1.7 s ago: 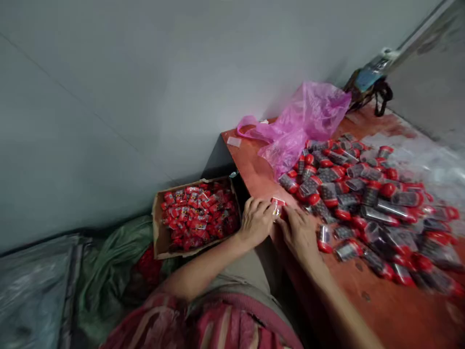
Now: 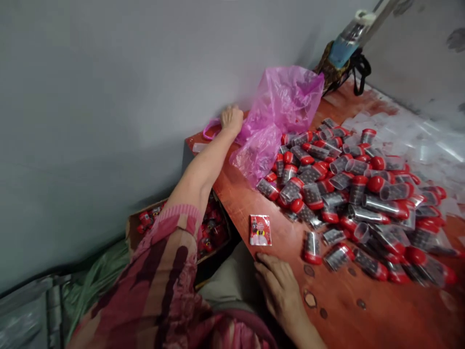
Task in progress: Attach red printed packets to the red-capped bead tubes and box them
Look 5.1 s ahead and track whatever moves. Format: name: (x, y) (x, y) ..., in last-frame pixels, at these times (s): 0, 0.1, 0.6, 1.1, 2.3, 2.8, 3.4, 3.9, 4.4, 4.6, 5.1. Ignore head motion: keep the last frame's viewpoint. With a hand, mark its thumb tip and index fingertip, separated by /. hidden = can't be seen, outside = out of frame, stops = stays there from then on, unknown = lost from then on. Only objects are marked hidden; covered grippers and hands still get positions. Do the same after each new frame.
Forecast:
red-capped bead tube: (338, 256) (338, 256) (338, 256) (338, 256) (342, 253) (366, 294) hidden hidden hidden hidden hidden
red-capped bead tube: hidden hidden hidden hidden hidden (437, 269) (437, 269) (443, 270) (440, 252) (454, 270) hidden
right hand: (264, 275)/(254, 264) (264, 275)/(254, 264) (263, 277)/(257, 268) (286, 264)/(279, 256) (303, 253)/(301, 239) (356, 328)/(349, 310) (409, 310)/(413, 296) (408, 276)/(420, 261) (425, 258)/(447, 246) (443, 281)/(447, 279) (427, 226)/(430, 221)

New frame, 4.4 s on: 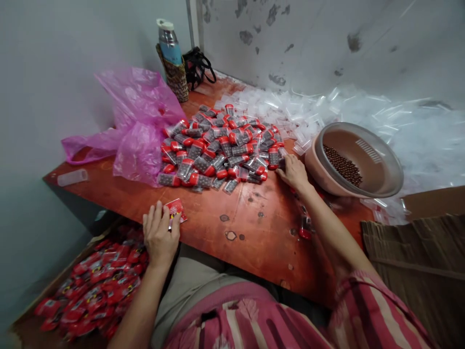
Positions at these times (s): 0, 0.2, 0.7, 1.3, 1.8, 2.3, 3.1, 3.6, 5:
red-capped bead tube: (282, 163) (290, 168) hidden hidden hidden hidden hidden hidden hidden
red-capped bead tube: hidden hidden hidden hidden hidden hidden (289, 174) (283, 191) (283, 191)
right hand: (279, 170)/(284, 158) (290, 177)/(293, 175) (272, 152)/(275, 149) (292, 174)/(293, 169) (271, 159)/(270, 152) (288, 165)/(285, 156) (285, 174)/(292, 169) unknown

